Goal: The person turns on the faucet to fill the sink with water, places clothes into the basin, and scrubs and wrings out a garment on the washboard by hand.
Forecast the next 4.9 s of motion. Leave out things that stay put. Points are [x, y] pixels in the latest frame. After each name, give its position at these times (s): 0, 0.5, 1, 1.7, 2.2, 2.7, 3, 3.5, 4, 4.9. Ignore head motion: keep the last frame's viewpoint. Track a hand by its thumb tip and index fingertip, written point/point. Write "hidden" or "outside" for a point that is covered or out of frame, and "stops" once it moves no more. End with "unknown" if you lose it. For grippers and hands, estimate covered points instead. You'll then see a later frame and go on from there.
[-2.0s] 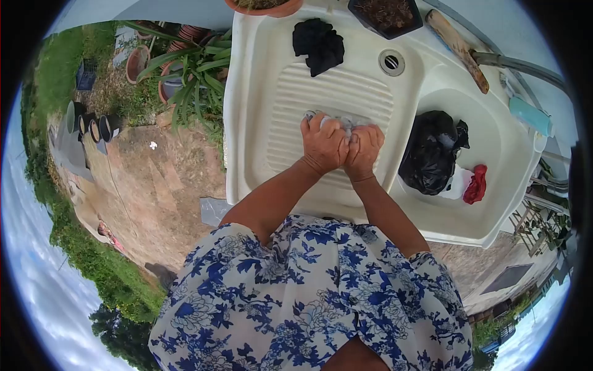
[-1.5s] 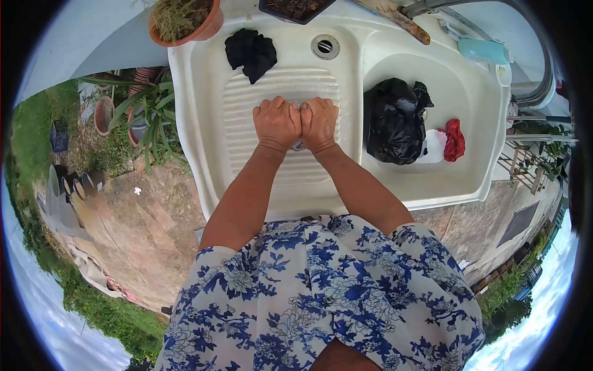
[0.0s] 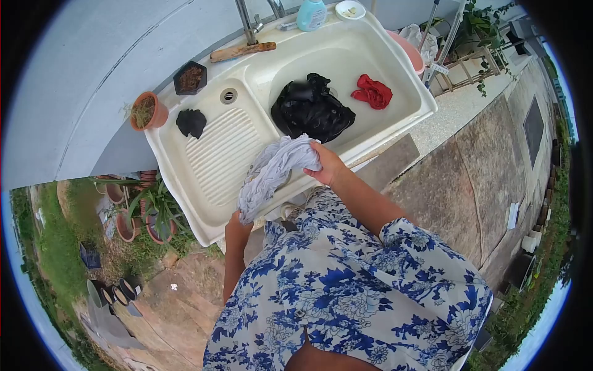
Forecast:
white printed T-shirt: [273, 170] [312, 116] [361, 68] [343, 95] [346, 94] [338, 66] [340, 82] [328, 84] [344, 75] [341, 88]
left hand: [254, 220]/[238, 208] [258, 116]/[260, 110] [325, 93]/[319, 73] [295, 169]/[268, 154] stops
right hand: [312, 143]/[305, 145] [371, 87]/[361, 90] [393, 72]/[386, 76] [349, 113]/[339, 106] [348, 87]/[348, 88] [364, 64]/[359, 67] [356, 71]/[365, 71] [340, 91]/[342, 85] [361, 57]/[359, 61] [346, 120]/[344, 108]

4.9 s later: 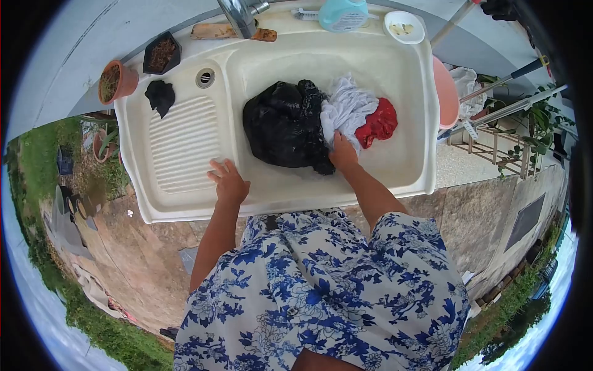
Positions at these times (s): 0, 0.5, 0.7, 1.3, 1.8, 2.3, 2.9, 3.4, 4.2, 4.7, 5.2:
white printed T-shirt: [346, 110] [356, 101] [394, 89] [339, 106] [337, 125] [339, 126] [350, 94] [345, 95] [412, 105] [352, 116] [343, 114]
right hand: [330, 149]/[337, 134] [382, 84]/[374, 77] [446, 75]/[432, 58] [365, 105]/[376, 91] [357, 115]/[358, 115] [357, 118]/[357, 118] [387, 92]/[377, 85] [344, 134]/[336, 118] [470, 106]/[455, 83] [382, 125]/[373, 125] [361, 135]/[368, 132]

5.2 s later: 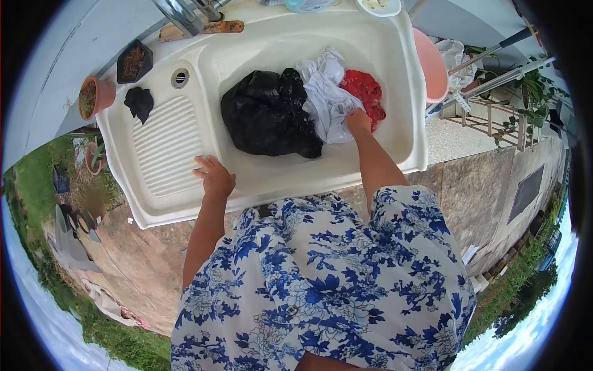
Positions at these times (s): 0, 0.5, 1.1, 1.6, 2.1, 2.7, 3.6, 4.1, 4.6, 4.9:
white printed T-shirt: [327, 96] [329, 97] [301, 129] [305, 124] [324, 133] [370, 117] [285, 141] [315, 136] [300, 103] [290, 115]
left hand: [231, 178]/[207, 156] [229, 165]/[212, 143] [260, 159]/[257, 150] [270, 170]/[269, 157] [317, 148]/[314, 128] [216, 111]/[201, 91] [242, 237]/[238, 201] [68, 285]/[52, 249] [207, 149]/[202, 138] [230, 197]/[205, 153]
right hand: [348, 115]/[355, 111] [378, 102]/[367, 90] [291, 146]/[287, 139] [290, 147]/[311, 135] [343, 116]/[339, 118] [484, 93]/[482, 89] [333, 96]/[329, 97] [410, 62]/[404, 62] [305, 128]/[304, 126] [274, 135]/[286, 118]

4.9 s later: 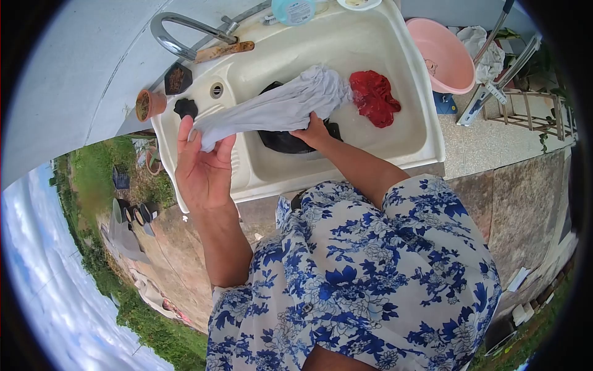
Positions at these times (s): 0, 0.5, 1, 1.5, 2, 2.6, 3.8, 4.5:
white printed T-shirt: [283, 106] [285, 112] [307, 97] [307, 102] [263, 80] [287, 101] [308, 90] [307, 84]
left hand: [193, 139]/[186, 117] [197, 170]/[185, 153] [234, 163]/[230, 153] [233, 189]/[230, 183] [124, 156]/[123, 147] [214, 128]/[219, 123] [273, 89]/[270, 89] [225, 95]/[233, 88]
right hand: [291, 132]/[305, 118] [355, 86]/[349, 87] [340, 82]/[346, 75] [353, 111]/[357, 111] outside [346, 42]/[354, 38] [332, 64]/[317, 62] [396, 42]/[380, 33]

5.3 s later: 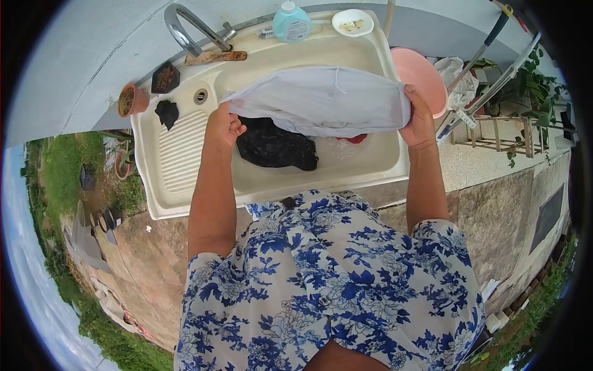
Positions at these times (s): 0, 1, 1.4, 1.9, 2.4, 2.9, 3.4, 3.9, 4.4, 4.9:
white printed T-shirt: [320, 102] [324, 126] [341, 106] [359, 104] [305, 89] [329, 139] [308, 101] [285, 54] [304, 105] [293, 103]
left hand: [228, 98]/[242, 107] [297, 163]/[287, 147] [307, 154]/[296, 147] [284, 133]/[281, 134] [195, 68]/[193, 62] [256, 176]/[246, 171] [201, 97]/[215, 92] [114, 48]/[135, 39] [232, 78]/[240, 79] [295, 108]/[293, 90]
right hand: [410, 87]/[401, 86] [376, 111]/[367, 106] [388, 69]/[367, 60] [422, 58]/[400, 44] [437, 76]/[427, 71] [412, 123]/[417, 126] [416, 75]/[402, 71] [467, 17]/[451, 9] [369, 83]/[370, 78] [318, 103]/[316, 83]

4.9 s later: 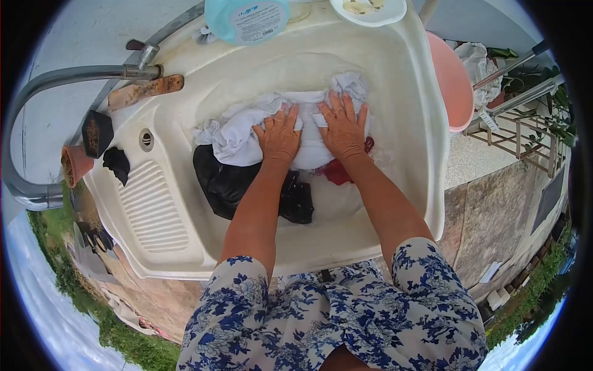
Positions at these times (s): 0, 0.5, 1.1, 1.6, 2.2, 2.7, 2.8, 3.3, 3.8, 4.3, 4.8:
white printed T-shirt: [296, 128] [302, 124] [285, 97] [299, 132] [314, 135] [313, 151] [310, 147] [305, 162] [318, 134] [324, 128] [296, 134]
left hand: [299, 132]/[295, 112] [263, 109]/[261, 103] [83, 134]/[87, 126] [166, 168]/[164, 164] [159, 181]/[156, 172] [194, 155]/[197, 143] [240, 170]/[239, 161] [233, 168]/[239, 156] [309, 158]/[303, 146] [318, 164]/[316, 135] [243, 187]/[226, 158]
right hand: [323, 127]/[320, 107] [345, 104]/[343, 93] [478, 30]/[464, 22] [429, 104]/[424, 98] [481, 88]/[477, 77] [441, 109]/[432, 101] [386, 150]/[383, 142] [385, 147]/[380, 138] [324, 177]/[324, 150] [331, 154]/[348, 118] [349, 85]/[337, 77]

